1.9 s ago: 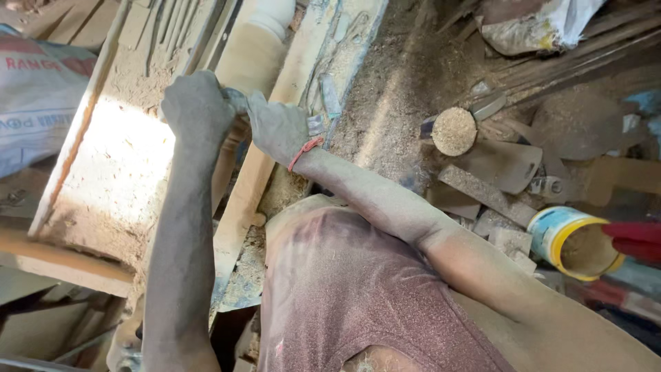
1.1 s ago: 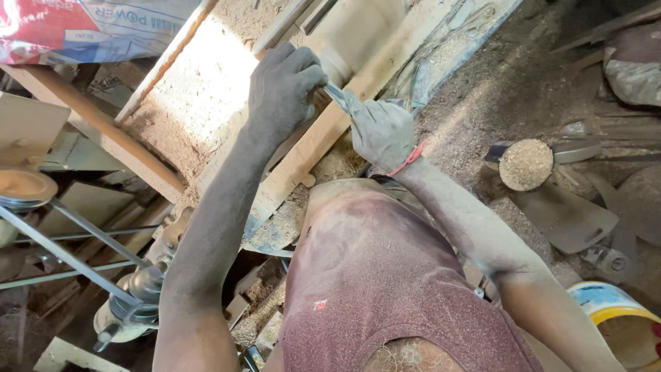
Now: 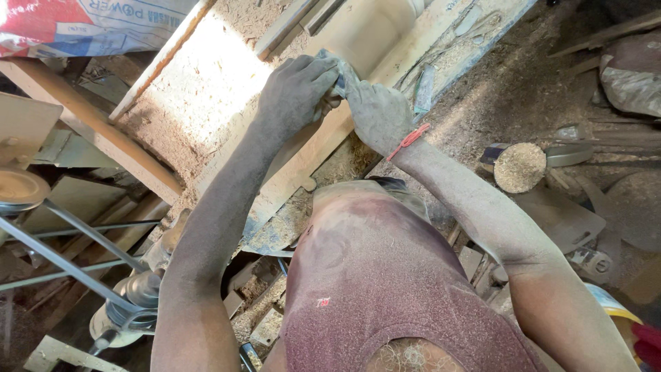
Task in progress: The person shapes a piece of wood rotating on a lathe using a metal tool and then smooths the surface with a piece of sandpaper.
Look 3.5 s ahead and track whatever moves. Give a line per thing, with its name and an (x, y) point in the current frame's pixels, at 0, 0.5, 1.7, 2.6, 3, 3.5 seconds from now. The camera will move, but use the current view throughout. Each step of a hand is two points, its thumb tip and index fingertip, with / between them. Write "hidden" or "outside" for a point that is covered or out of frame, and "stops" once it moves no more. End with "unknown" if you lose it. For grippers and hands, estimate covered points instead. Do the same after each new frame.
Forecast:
folded grey sandpaper: (340, 74) (338, 79) (336, 81) (337, 82) (357, 73) (390, 57)
left hand: (337, 94)/(332, 79) (343, 101)/(338, 67) (338, 92)/(333, 75) (340, 81)/(334, 67) (345, 66)/(339, 61) (371, 44)/(368, 36)
right hand: (358, 103)/(350, 65) (360, 104)/(349, 64) (355, 96)/(346, 54) (363, 101)/(350, 83) (367, 88)/(364, 82) (391, 71)/(390, 64)

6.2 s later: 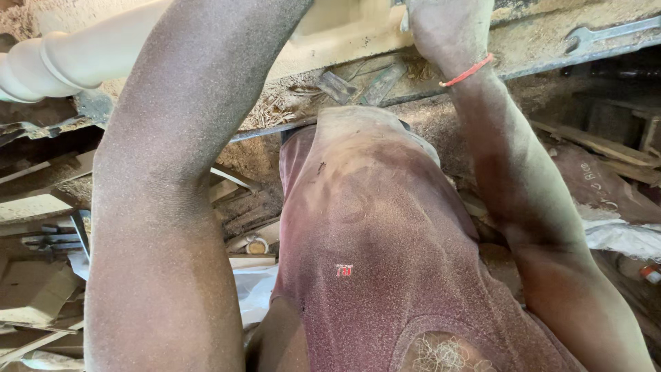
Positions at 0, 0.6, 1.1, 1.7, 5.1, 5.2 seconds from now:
folded grey sandpaper: (405, 18) outside outside (406, 10) outside outside
right hand: outside/(419, 7) outside outside (413, 38)/(420, 1) (396, 7)/(405, 4) (398, 7)/outside

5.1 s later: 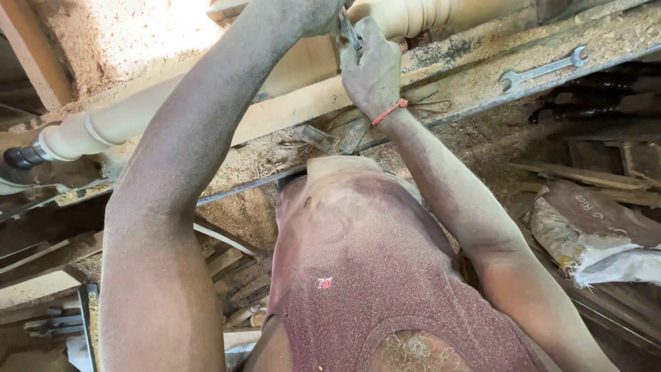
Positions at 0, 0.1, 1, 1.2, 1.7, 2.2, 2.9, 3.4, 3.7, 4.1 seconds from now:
folded grey sandpaper: (348, 31) (348, 31) (353, 36) (351, 35) (348, 34) (349, 32) (346, 30) (358, 26) (349, 41) (360, 61)
right hand: (349, 42)/(356, 40) (351, 42)/(358, 36) (353, 49)/(359, 39) (349, 47)/(356, 40) (349, 50)/(358, 28) (343, 42)/(358, 24) (352, 43)/(355, 35) (366, 44)/(365, 33) (355, 72)/(354, 51) (362, 86)/(363, 70)

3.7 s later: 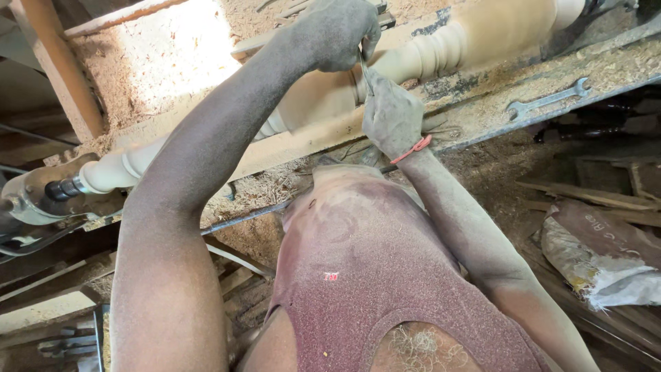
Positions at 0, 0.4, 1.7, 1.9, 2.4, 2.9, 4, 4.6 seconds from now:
folded grey sandpaper: (365, 67) (375, 85) (364, 81) (364, 80) (361, 73) (386, 64) (375, 75) (374, 72)
left hand: (351, 60)/(360, 57) (357, 67)/(364, 63) (353, 74)/(363, 62) (355, 68)/(366, 58) (360, 64)/(364, 53) (374, 53)/(384, 43) (366, 61)/(368, 53) (366, 63)/(368, 55)
right hand: (371, 96)/(370, 77) (377, 108)/(377, 93) (376, 112)/(374, 100) (377, 107)/(374, 93) (375, 100)/(375, 87) (387, 77)/(389, 69) (375, 94)/(376, 74) (380, 94)/(378, 77)

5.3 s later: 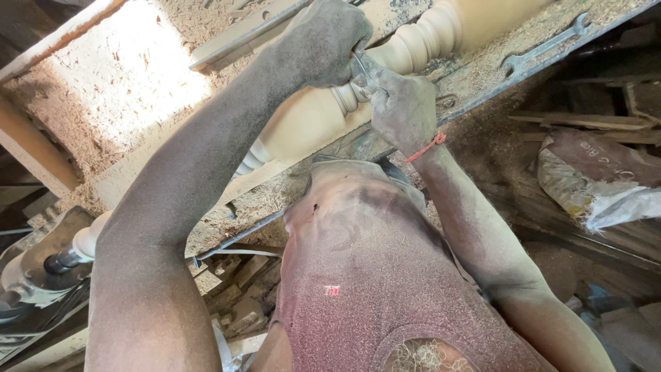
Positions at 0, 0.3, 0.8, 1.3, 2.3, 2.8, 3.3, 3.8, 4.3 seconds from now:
folded grey sandpaper: (360, 66) (363, 69) (363, 70) (363, 77) (349, 71) (364, 52) (347, 64) (345, 65) (347, 58)
left hand: (345, 57)/(344, 54) (347, 65)/(343, 54) (343, 70)/(340, 58) (342, 69)/(343, 56) (332, 68)/(340, 48) (357, 54)/(338, 29) (334, 55)/(333, 25) (322, 52)/(329, 39) (338, 59)/(329, 41)
right hand: (379, 91)/(362, 78) (376, 86)/(361, 66) (383, 85)/(365, 61) (362, 87)/(358, 64) (357, 92)/(357, 59) (369, 71)/(366, 50) (350, 84)/(352, 61) (354, 89)/(353, 62) (362, 82)/(363, 72)

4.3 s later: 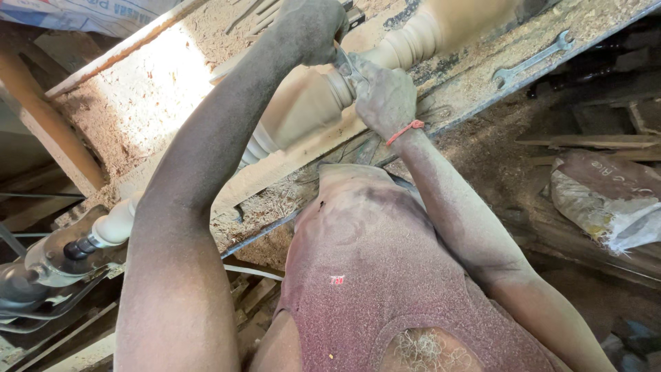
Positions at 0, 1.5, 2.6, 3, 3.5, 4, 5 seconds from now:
left hand: (338, 62)/(329, 46) (345, 71)/(335, 53) (336, 85)/(327, 80) (337, 87)/(333, 75) (333, 90)/(326, 81) (332, 93)/(332, 87) (334, 86)/(334, 71)
right hand: (358, 80)/(360, 72) (354, 96)/(353, 50) (356, 101)/(352, 43) (359, 102)/(354, 50) (356, 105)/(357, 48) (346, 107)/(348, 81) (358, 107)/(357, 46)

